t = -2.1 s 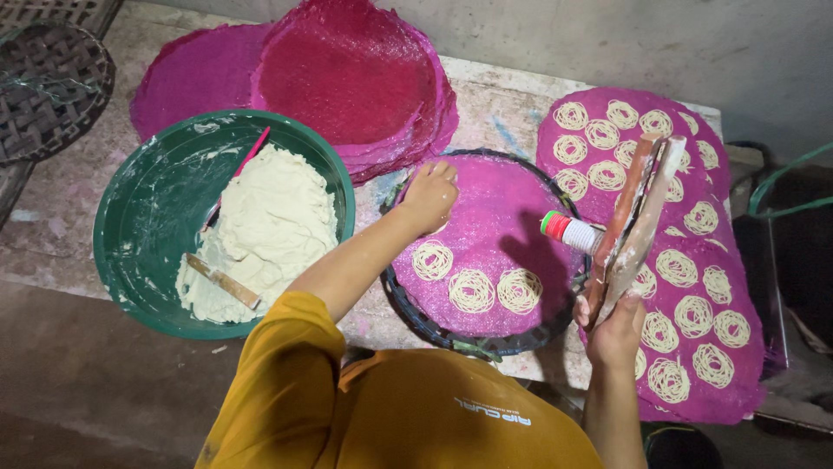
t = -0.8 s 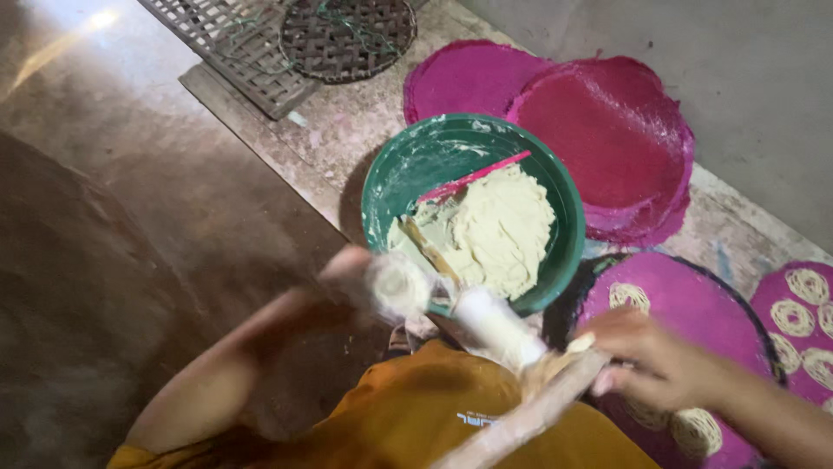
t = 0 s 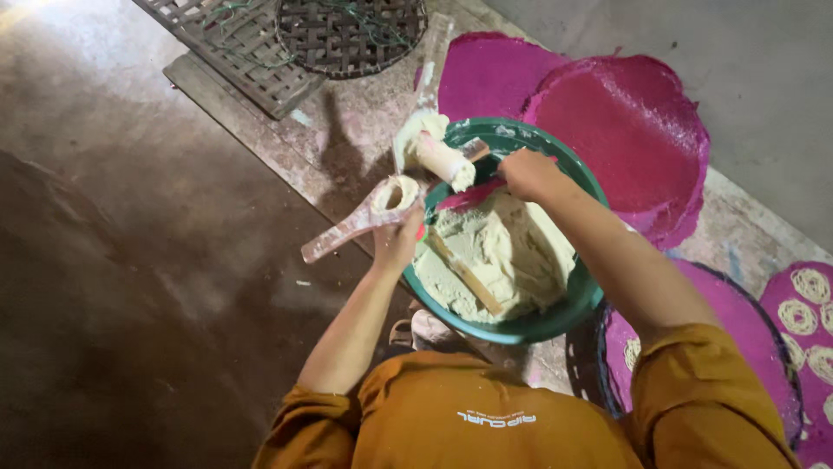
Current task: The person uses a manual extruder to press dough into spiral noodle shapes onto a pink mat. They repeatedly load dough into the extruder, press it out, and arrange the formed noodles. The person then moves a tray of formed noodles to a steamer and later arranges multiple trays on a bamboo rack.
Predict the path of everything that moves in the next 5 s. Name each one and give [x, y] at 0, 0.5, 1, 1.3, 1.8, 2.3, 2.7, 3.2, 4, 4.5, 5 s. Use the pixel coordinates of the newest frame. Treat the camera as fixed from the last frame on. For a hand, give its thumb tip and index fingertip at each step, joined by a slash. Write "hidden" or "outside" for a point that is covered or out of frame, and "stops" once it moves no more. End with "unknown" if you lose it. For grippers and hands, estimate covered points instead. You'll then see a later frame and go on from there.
wooden dough extruder: [410, 182] [418, 199] [416, 213] [413, 208] [407, 216] [398, 217] [397, 210] [394, 206] [410, 184] [412, 178] [419, 177]
pink plastic spatula: [471, 194] [519, 182] [519, 182] [496, 199] [517, 145] [442, 247] [442, 254] [430, 289] [525, 249] [503, 257] [601, 207]
flat wooden stick: [463, 272] [445, 258] [517, 236] [536, 243] stops
lump of pale dough: [501, 258] [501, 258] [501, 270] [495, 275] [495, 275] [495, 275] [495, 273] [505, 273] [495, 244] [497, 236] [498, 242]
left hand: [419, 206]/[417, 195] [428, 227]/[422, 215] [424, 241]/[421, 224] [420, 243]/[409, 213] [419, 247]/[407, 218] [412, 247]/[408, 236] [409, 245]/[402, 227] [407, 233]/[401, 218] [415, 214]/[409, 194] [419, 208]/[416, 189] [425, 207]/[423, 192]
right hand: [507, 184]/[504, 178] [493, 307]/[482, 278] [536, 257]/[546, 254] [496, 195]/[496, 194] [475, 195]/[483, 189] [462, 253]/[454, 244] [459, 263]/[453, 252] [458, 270]/[448, 268] [558, 273]/[521, 249] [524, 280]/[515, 262] [594, 200]/[602, 204]

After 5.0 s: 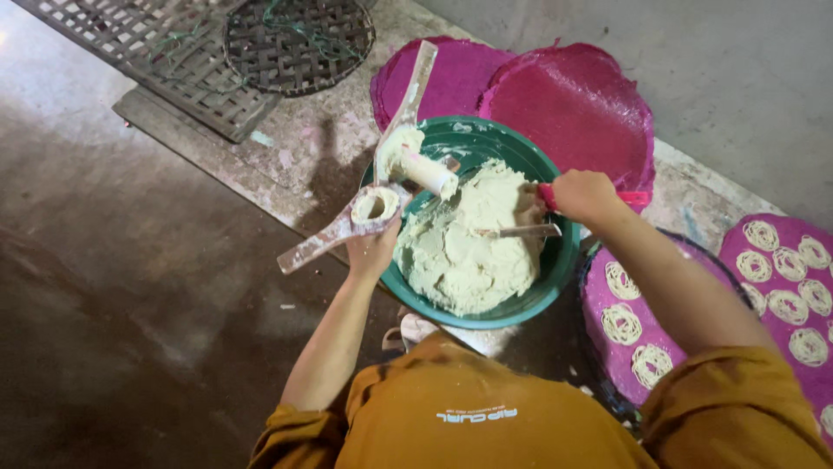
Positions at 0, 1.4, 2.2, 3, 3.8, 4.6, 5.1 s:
wooden dough extruder: [388, 186] [376, 212] [384, 197] [386, 190] [390, 179] [435, 216] [431, 213]
flat wooden stick: [521, 232] [521, 232] [521, 232] hidden [486, 256] [524, 220] [507, 205]
lump of pale dough: [471, 241] [470, 260] [464, 256] [478, 238] stops
left hand: [397, 215]/[394, 200] [388, 239]/[384, 223] [393, 227]/[388, 210] [397, 219]/[392, 200] [403, 204]/[384, 172] [451, 235]/[448, 186] [438, 214]/[438, 169]
right hand: [556, 192]/[564, 195] [442, 242]/[437, 220] [467, 189]/[466, 156] [476, 197]/[479, 197] [508, 254]/[500, 255] [569, 233]/[558, 221] [583, 222]/[574, 217]

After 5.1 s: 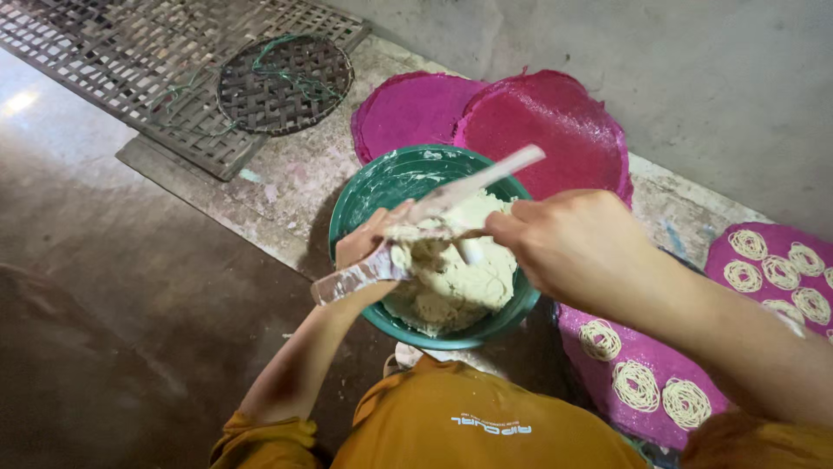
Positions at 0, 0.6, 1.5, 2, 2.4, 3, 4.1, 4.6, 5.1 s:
wooden dough extruder: [404, 241] [379, 211] [369, 187] [540, 266] [555, 369] [743, 401] [706, 379] [712, 405] [676, 392]
flat wooden stick: [456, 234] [438, 219] [413, 253] [412, 281] stops
round woven tray with pink mat: [651, 352] [651, 352] [651, 352] [651, 352] [651, 352] [651, 352] [627, 355] [657, 352] [657, 352]
left hand: [411, 242]/[408, 200] [402, 234]/[390, 203] [379, 211]/[361, 187] [491, 324]/[511, 300] [545, 392]/[570, 371] [634, 303]/[649, 274] [525, 362]/[506, 327] [570, 355]/[551, 305] [598, 297]/[623, 293]
right hand: [539, 245]/[532, 241] [482, 253]/[474, 231] [449, 281]/[438, 258] [618, 242]/[567, 183] [622, 467]/[618, 399] outside/[701, 419] outside/[683, 407] outside/[684, 424] [740, 437]/[687, 467]

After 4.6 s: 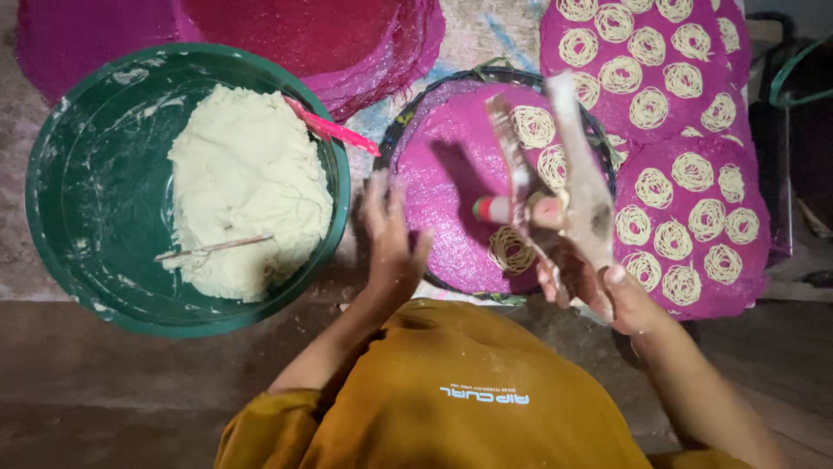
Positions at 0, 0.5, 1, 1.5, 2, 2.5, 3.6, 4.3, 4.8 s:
wooden dough extruder: [557, 208] [521, 214] [505, 197] [500, 185] [544, 166] [647, 212] [559, 174] [522, 166] [498, 149]
left hand: [433, 218]/[397, 175] [414, 156]/[437, 137] [400, 138]/[418, 130] [400, 118]/[425, 110] [441, 228]/[453, 197] [427, 230]/[433, 207] [461, 286]/[461, 232] [484, 296]/[487, 288] [460, 277]/[455, 263]
right hand: [615, 271]/[544, 233] [584, 226]/[557, 267] [564, 213]/[557, 254] [563, 205]/[555, 237] [600, 203]/[544, 210] [676, 276]/[581, 243] [537, 291]/[535, 290] [505, 293]/[510, 301] [498, 277]/[504, 285]

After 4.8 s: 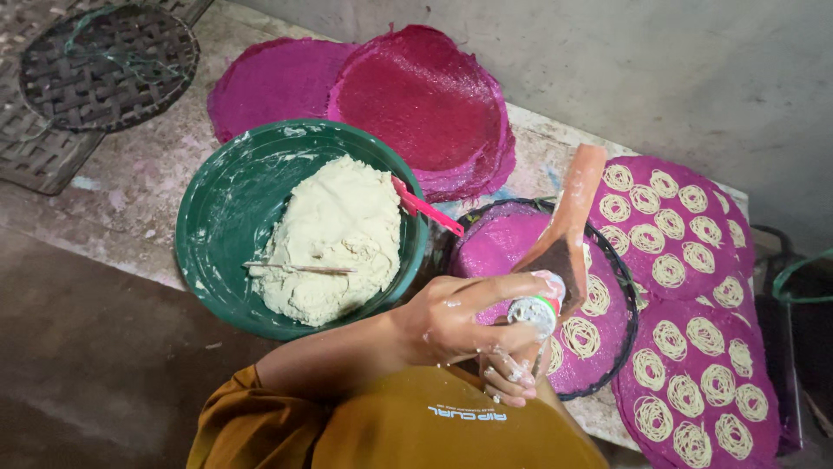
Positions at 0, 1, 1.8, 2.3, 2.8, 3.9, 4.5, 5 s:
wooden dough extruder: [553, 267] [548, 263] [545, 264] [537, 258] [538, 265] [583, 342] [526, 298] [520, 293]
left hand: [521, 349]/[528, 331] [515, 332]/[517, 311] [510, 327]/[515, 310] [507, 326]/[517, 302] [501, 335]/[488, 305] [461, 290]/[482, 235] [449, 233]/[462, 240] [444, 228]/[457, 237]
right hand: [533, 373]/[536, 382] [527, 366]/[530, 374] [524, 353]/[512, 348] [526, 332]/[507, 337] [530, 333]/[513, 342] [661, 381]/[573, 356] [565, 324]/[565, 353] [561, 318]/[565, 348]

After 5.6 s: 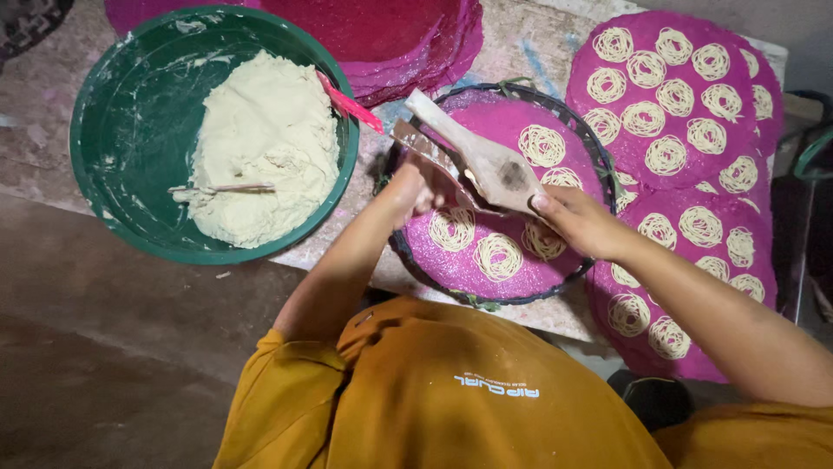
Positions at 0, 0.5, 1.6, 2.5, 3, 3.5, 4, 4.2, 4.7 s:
wooden dough extruder: [488, 169] [526, 161] [533, 173] [574, 126] [528, 117] [515, 110] [535, 106] [546, 100] [575, 83]
left hand: [420, 139]/[455, 164] [414, 216]/[411, 186] [441, 87]/[469, 115] [491, 184]/[487, 138] [457, 33]/[465, 65] [448, 33]/[450, 64] [454, 43]/[479, 54] [484, 88]/[498, 111] [484, 144]/[487, 94]
right hand: [536, 199]/[528, 203] [571, 193]/[551, 219] [581, 190]/[580, 227] [616, 159]/[599, 188] [566, 134]/[568, 161] [555, 120]/[558, 138] [582, 119]/[586, 156] [593, 121]/[590, 156] [612, 115]/[594, 146]

